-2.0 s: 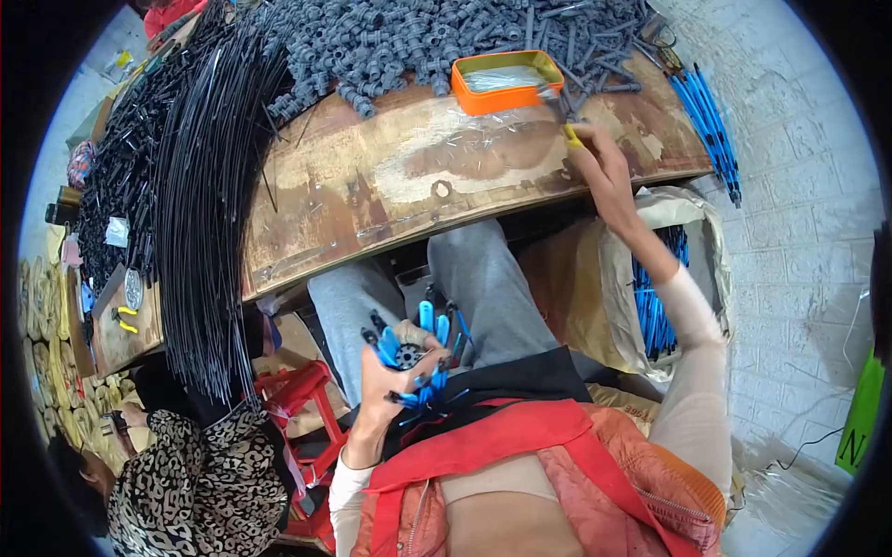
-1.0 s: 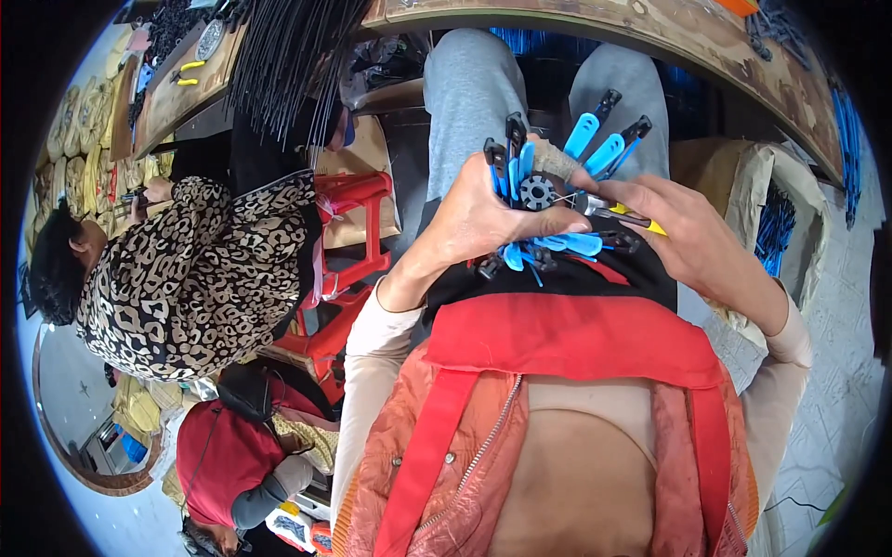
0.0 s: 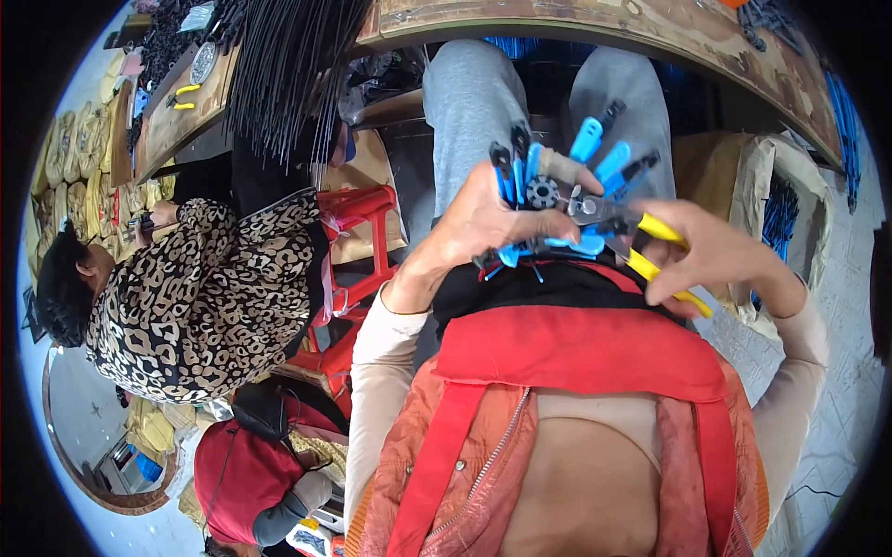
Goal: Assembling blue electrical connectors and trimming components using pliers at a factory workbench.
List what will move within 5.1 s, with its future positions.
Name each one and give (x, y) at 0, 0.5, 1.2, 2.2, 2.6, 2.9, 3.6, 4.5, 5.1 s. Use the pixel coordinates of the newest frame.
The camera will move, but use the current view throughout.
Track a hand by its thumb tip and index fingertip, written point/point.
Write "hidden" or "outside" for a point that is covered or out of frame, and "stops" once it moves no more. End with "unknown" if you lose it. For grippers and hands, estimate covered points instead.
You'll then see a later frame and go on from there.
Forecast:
yellow-handled pliers: (633, 237) (617, 243) (605, 213) (590, 188) (709, 31) (726, 49) stops
blue rib assembly with grey hub: (552, 199) (507, 194) (488, 199) (513, 181) (582, 67) hidden (830, 110) hidden hidden
bunch of blue ribs with black tips: hidden hidden hidden hidden hidden hidden hidden (819, 219) (759, 199)
left hand: (575, 231)/(590, 190) (554, 236)/(568, 186) (549, 224)/(532, 190) (529, 192)/(521, 163) (393, 7)/outside unknown
right hand: (651, 288)/(634, 253) (646, 289)/(616, 285) (599, 229)/(611, 249) (603, 220)/(622, 190) (672, 66)/(683, 27) (769, 174)/(807, 104) (816, 166)/(836, 167) (804, 259)/(814, 249) (753, 232)/(753, 220)

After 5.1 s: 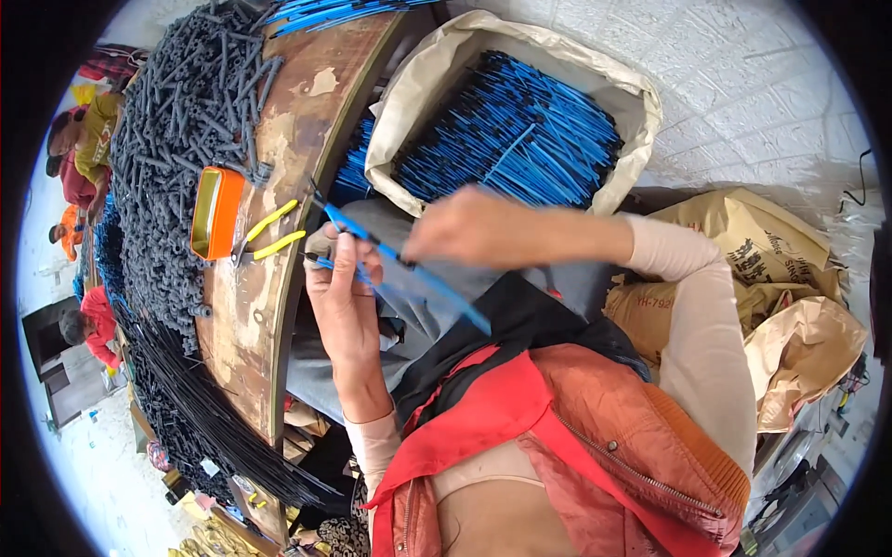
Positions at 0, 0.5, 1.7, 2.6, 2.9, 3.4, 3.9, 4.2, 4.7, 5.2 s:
bunch of blue ribs with black tips: (383, 260) (426, 255) (278, 217) (389, 277) (383, 298) (354, 228) (355, 273) (366, 272) (351, 241) (376, 224)
left hand: (342, 235)/(336, 223) (429, 248)/(430, 246) (258, 206)/(259, 189) (377, 251)/(380, 236) (374, 263)/(385, 248) (338, 217)/(335, 185) (297, 265)/(315, 245) (368, 278)/(357, 260) (325, 207)/(325, 189) (383, 194)/(375, 170)
right hand: (428, 260)/(420, 249) (532, 127)/(542, 119) (369, 233)/(348, 201) (500, 176)/(500, 166) (518, 145)/(517, 141) (425, 229)/(410, 243) (474, 184)/(470, 179) (534, 156)/(533, 140) (526, 81)/(527, 82) (520, 54)/(512, 62)

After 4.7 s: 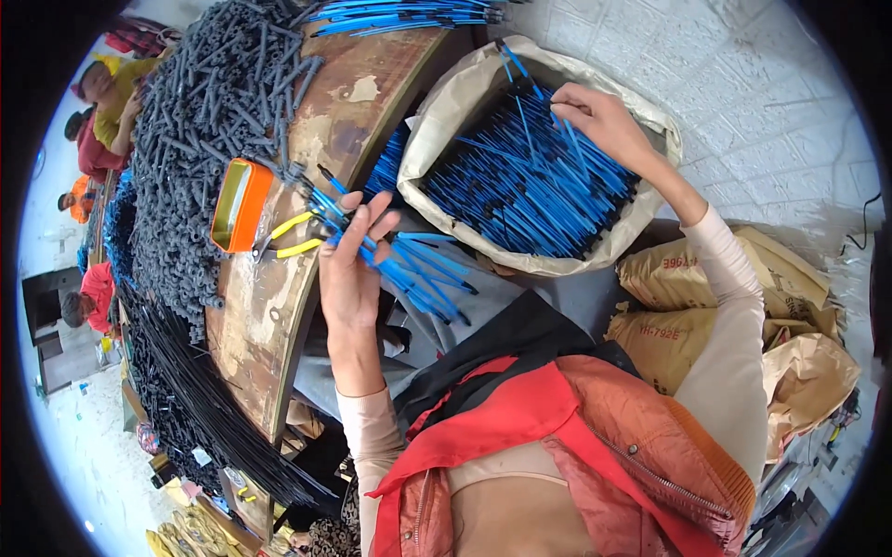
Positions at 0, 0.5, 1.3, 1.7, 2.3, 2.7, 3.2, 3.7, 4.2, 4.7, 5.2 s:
bunch of blue ribs with black tips: (379, 251) (407, 236) (400, 248) (409, 250) (411, 218) (389, 247) (382, 291) (333, 255) (343, 259) (330, 341) (326, 385)
left hand: (356, 214)/(357, 196) (418, 209)/(410, 183) (403, 225)/(388, 198) (417, 239)/(413, 217) (430, 197)/(417, 174) (361, 220)/(372, 218) (392, 292)/(391, 267) (333, 232)/(325, 209) (377, 251)/(357, 233) (323, 347)/(309, 315) (319, 396)/(305, 367)
right hand: (558, 109)/(559, 109) (561, 87)/(551, 93) (480, 216)/(477, 228) (545, 147)/(549, 140) (495, 145)/(489, 123) (488, 178)/(491, 181) (581, 134)/(580, 121) (599, 84)/(566, 67) (434, 259)/(417, 246) (541, 134)/(542, 130) (566, 143)/(572, 132)

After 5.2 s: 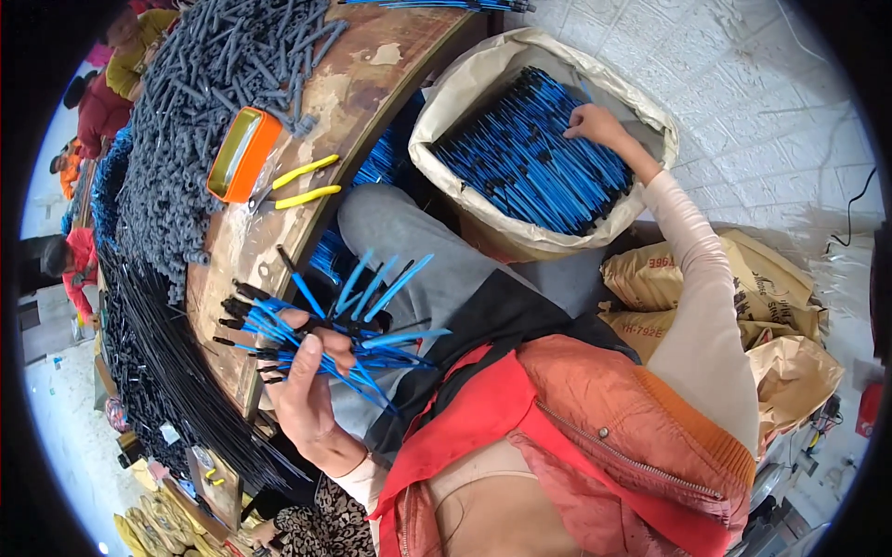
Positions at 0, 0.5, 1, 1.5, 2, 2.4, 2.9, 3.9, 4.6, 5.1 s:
bunch of blue ribs with black tips: (321, 334) (307, 389) (309, 406) (280, 339) (287, 325) (277, 350) (268, 356) (265, 350) (280, 350) (305, 354)
left hand: (313, 344)/(299, 314) (284, 387)/(265, 362) (301, 399)/(275, 369) (281, 333)/(260, 313) (281, 311)/(282, 292) (239, 343)/(261, 304) (252, 353)/(249, 320) (247, 329)/(235, 315) (268, 331)/(256, 313) (292, 335)/(287, 312)
right hand: (567, 136)/(574, 126) (598, 55)/(590, 45) (329, 364)/(315, 357) (262, 225)/(261, 215) (260, 126)/(256, 124) (251, 122)/(249, 119) (263, 336)/(261, 337) (349, 412)/(352, 418) (251, 326)/(253, 326) (267, 321)/(261, 321)

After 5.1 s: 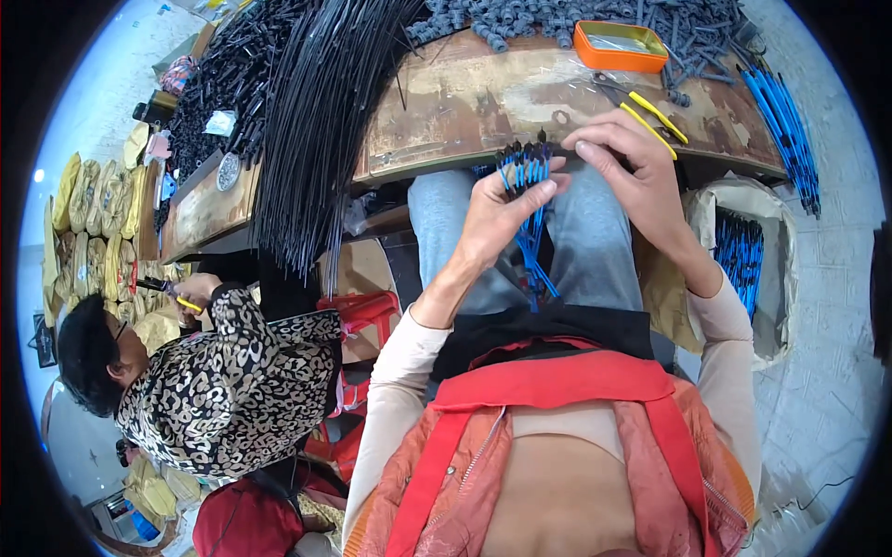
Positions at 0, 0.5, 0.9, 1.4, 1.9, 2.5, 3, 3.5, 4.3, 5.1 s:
bunch of blue ribs with black tips: (528, 206) (531, 198) (529, 192) (511, 239) (519, 239) (505, 224) (532, 252) (547, 282) hidden (532, 278)
left hand: (550, 184)/(557, 166) (550, 175)/(557, 158) (552, 173)/(561, 156) (524, 212)/(531, 192) (527, 206)/(531, 188) (475, 171)/(483, 153) (549, 221)/(554, 206) (564, 264)/(571, 249) unknown
right hand: (585, 158)/(574, 150) (597, 166)/(584, 151) (609, 171)/(596, 153) (577, 247)/(571, 246) (545, 270)/(544, 263) (528, 378)/(526, 375) (598, 263)/(593, 261) (591, 250)/(575, 229) (592, 250)/(570, 227) (587, 235)/(563, 219)

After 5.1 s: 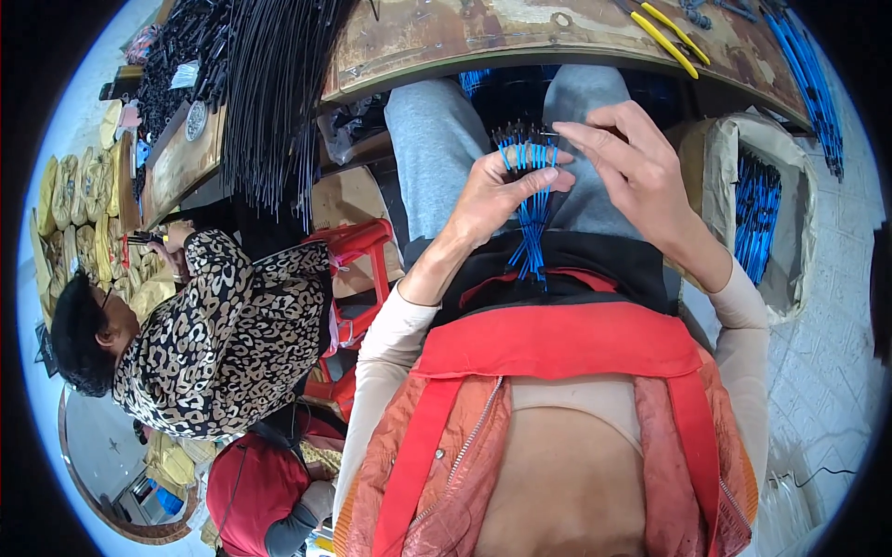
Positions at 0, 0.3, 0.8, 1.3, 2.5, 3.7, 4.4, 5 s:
bunch of blue ribs with black tips: (530, 195) (527, 192) (532, 196) (534, 199) (535, 203) (525, 109) (516, 111) (508, 101)
thin metal wire: (546, 134) (540, 130) (536, 135) (526, 138) (517, 144) hidden hidden hidden
thin metal wire: hidden hidden hidden hidden hidden hidden (521, 43) (439, 54)
left hand: (555, 174)/(565, 160) (552, 171)/(563, 156) (557, 178)/(568, 160) (559, 182)/(570, 165) (565, 194)/(573, 180) (552, 80)/(562, 66) (536, 81)/(544, 64) (530, 79)/(541, 63)
right hand: (593, 146)/(566, 126) (587, 153)/(559, 121) (593, 158)/(551, 128) (580, 160)/(545, 133) (577, 169)/(531, 137) outside (580, 52)/(567, 31) (581, 43)/(544, 8)

